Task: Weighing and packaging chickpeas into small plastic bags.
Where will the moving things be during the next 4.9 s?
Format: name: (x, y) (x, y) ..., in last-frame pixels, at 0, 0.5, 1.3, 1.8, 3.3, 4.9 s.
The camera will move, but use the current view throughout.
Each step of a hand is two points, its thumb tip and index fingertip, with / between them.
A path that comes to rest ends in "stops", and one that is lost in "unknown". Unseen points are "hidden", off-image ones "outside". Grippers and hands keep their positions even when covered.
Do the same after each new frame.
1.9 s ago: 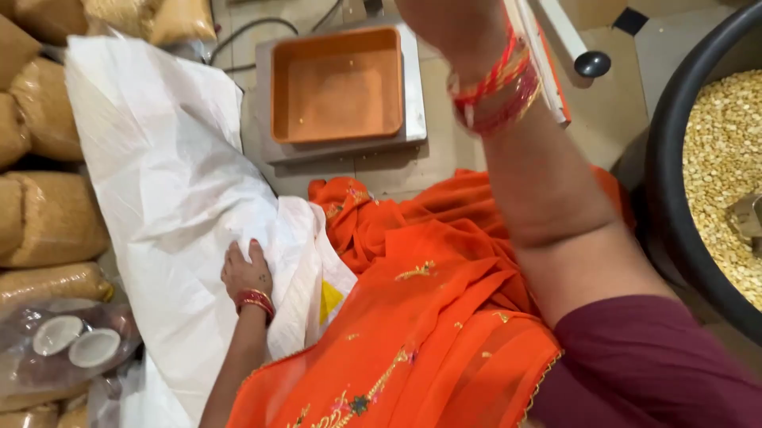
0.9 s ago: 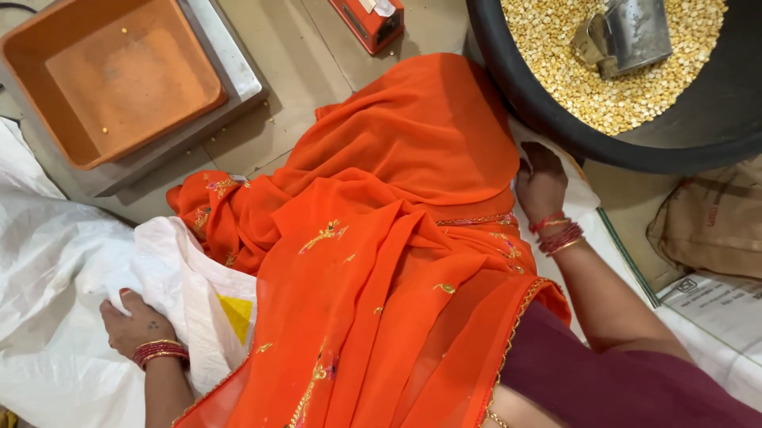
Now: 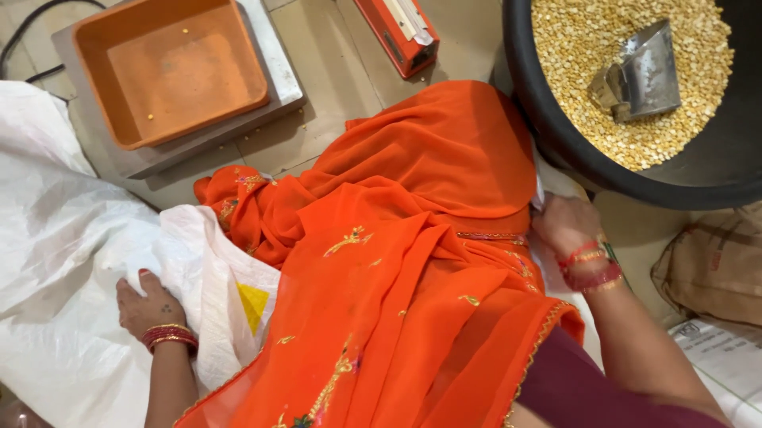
stack of empty plastic bags: (548, 202) (599, 169) (455, 145) (478, 151) (471, 144) hidden
left hand: (144, 274)/(123, 282) (144, 271)/(120, 278) (415, 181)/(415, 141) (443, 199)/(450, 160) (442, 198)/(450, 156) outside
right hand: (537, 213)/(550, 209) (633, 193)/(637, 169) (500, 149)/(512, 118) (554, 222)/(550, 221) (509, 189)/(503, 174) unknown

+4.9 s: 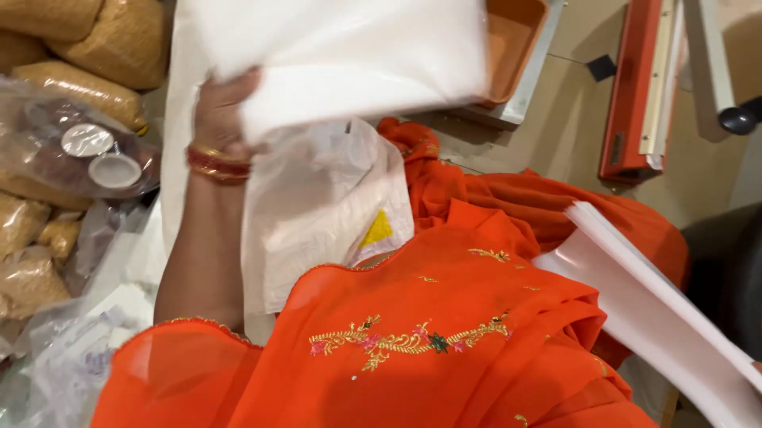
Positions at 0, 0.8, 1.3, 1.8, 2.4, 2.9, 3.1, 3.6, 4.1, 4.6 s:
stack of empty plastic bags: hidden hidden (573, 218) (581, 239) (581, 95) (577, 99) (593, 103) (561, 111) (574, 101) (574, 101)
stack of empty plastic bags: (351, 59) (226, 155) (216, 148) stops
red heat sealer: (649, 83) (649, 83) (649, 83) (649, 83) (649, 83) (640, 81) (654, 85) (667, 86) stops
left hand: (272, 83)/(279, 70) (240, 209)/(221, 223) (363, 144)/(360, 121) (489, 170)/(492, 169) (368, 131)/(366, 119) (331, 160)/(331, 152) (329, 157)/(328, 151) (332, 160)/(332, 155) (332, 156)/(332, 151) (422, 139)/(422, 123)

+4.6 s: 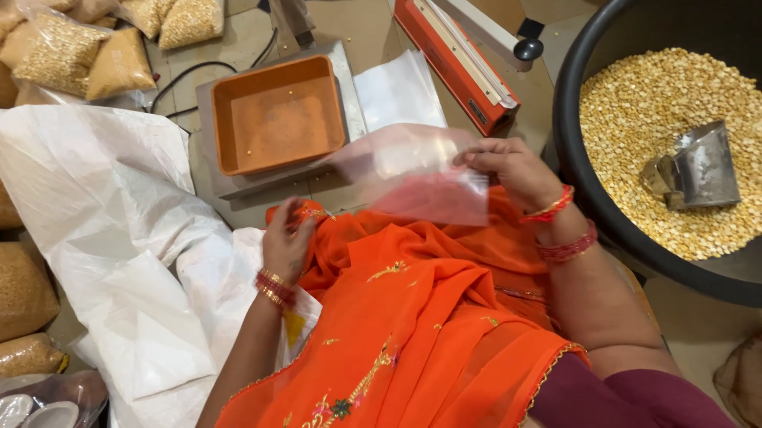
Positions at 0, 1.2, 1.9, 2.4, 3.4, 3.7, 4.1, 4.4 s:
steel measuring mug: (698, 169) (698, 169) (661, 158) (738, 128) (635, 120) (673, 93) (512, 187) (478, 164)
small clear plastic bag: (417, 176) (377, 189) (375, 168) (388, 178) (387, 183) (388, 170) (407, 151) (391, 177)
left hand: (304, 220)/(296, 205) (383, 226)/(369, 237) (379, 227)/(378, 188) (372, 228)/(387, 198) (370, 224)/(389, 189) (373, 210)/(391, 167) (396, 200)/(415, 172) (423, 212)/(415, 157)
right hand: (470, 158)/(459, 160) (558, 219)/(586, 204) (588, 165)/(612, 178) (683, 144)/(691, 137) (701, 105)/(704, 115) outside (586, 173)/(580, 155) (407, 218)/(411, 211)

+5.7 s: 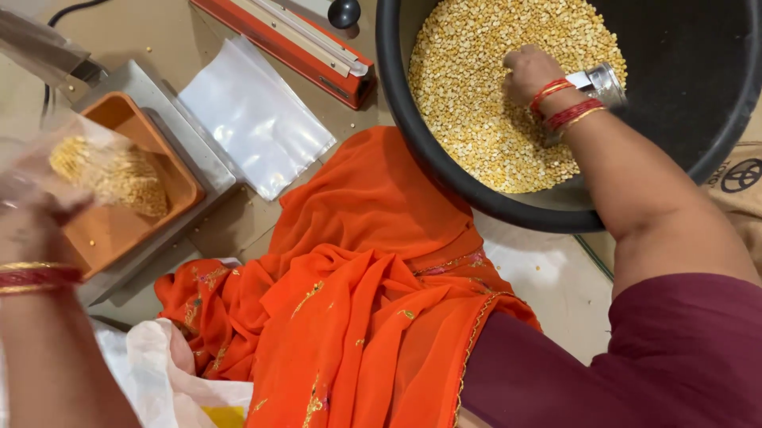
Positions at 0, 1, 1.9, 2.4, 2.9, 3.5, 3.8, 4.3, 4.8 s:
small clear plastic bag: hidden (126, 168) (147, 179) stops
right hand: (511, 80)/(512, 71) (495, 66)/(495, 77) (435, 135)/(436, 139) (521, 26)/(524, 53) (180, 92)/(194, 116) (79, 151)/(99, 135) outside (460, 104)/(454, 116) outside/(488, 11)

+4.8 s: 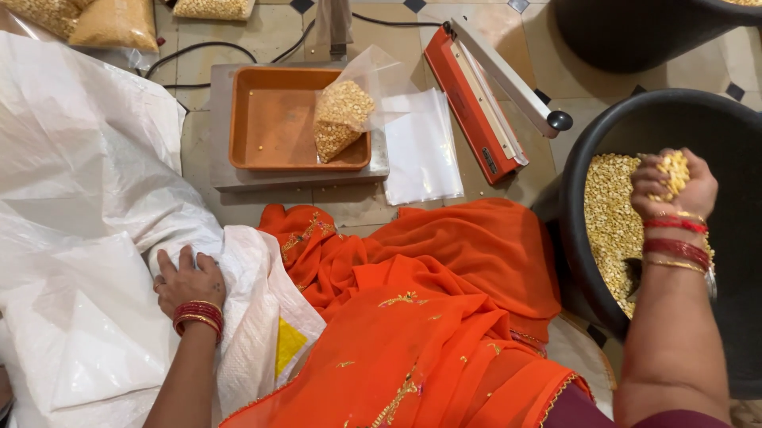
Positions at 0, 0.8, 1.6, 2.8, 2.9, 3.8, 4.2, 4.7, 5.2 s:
steel measuring mug: (707, 281) (707, 281) (707, 281) (707, 281) (707, 281) (707, 281) (707, 281) (707, 281) (679, 271)
left hand: (201, 257)/(189, 246) (208, 256)/(196, 246) (206, 251)/(193, 242) (212, 256)/(198, 246) (212, 255)/(198, 245) (208, 247)/(196, 237) stops
right hand: (679, 148)/(665, 155) (452, 68)/(442, 75) (591, 185)/(583, 195) (477, 69)/(466, 77) (560, 89)/(550, 94) (636, 158)/(630, 163) (549, 48)/(547, 58) (453, 71)/(446, 73) (631, 266)/(646, 242)

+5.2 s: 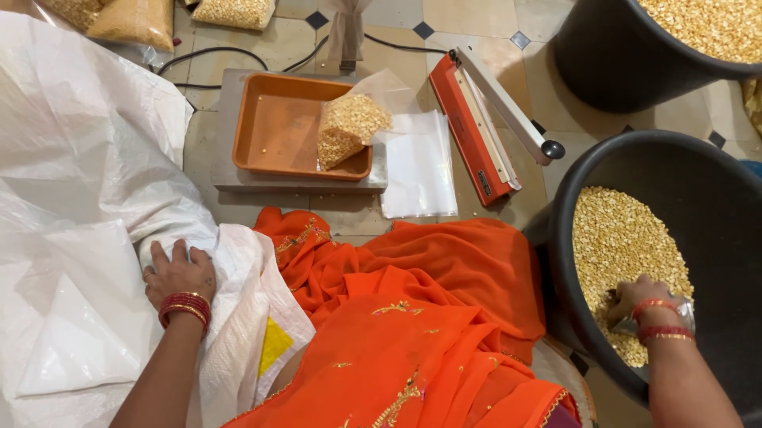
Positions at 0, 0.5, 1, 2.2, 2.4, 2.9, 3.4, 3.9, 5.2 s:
steel measuring mug: (652, 316) (630, 294) (615, 189) (646, 247) (606, 288) (663, 219) (457, 106) (471, 125) (608, 275)
right hand: (607, 308)/(622, 285) (638, 293)/(646, 290) (676, 193)/(678, 201) (643, 233)/(662, 235) (600, 264)/(605, 263) (713, 221)/(711, 225) (445, 119)/(467, 109) (508, 111)/(516, 118) (392, 114)/(390, 102)

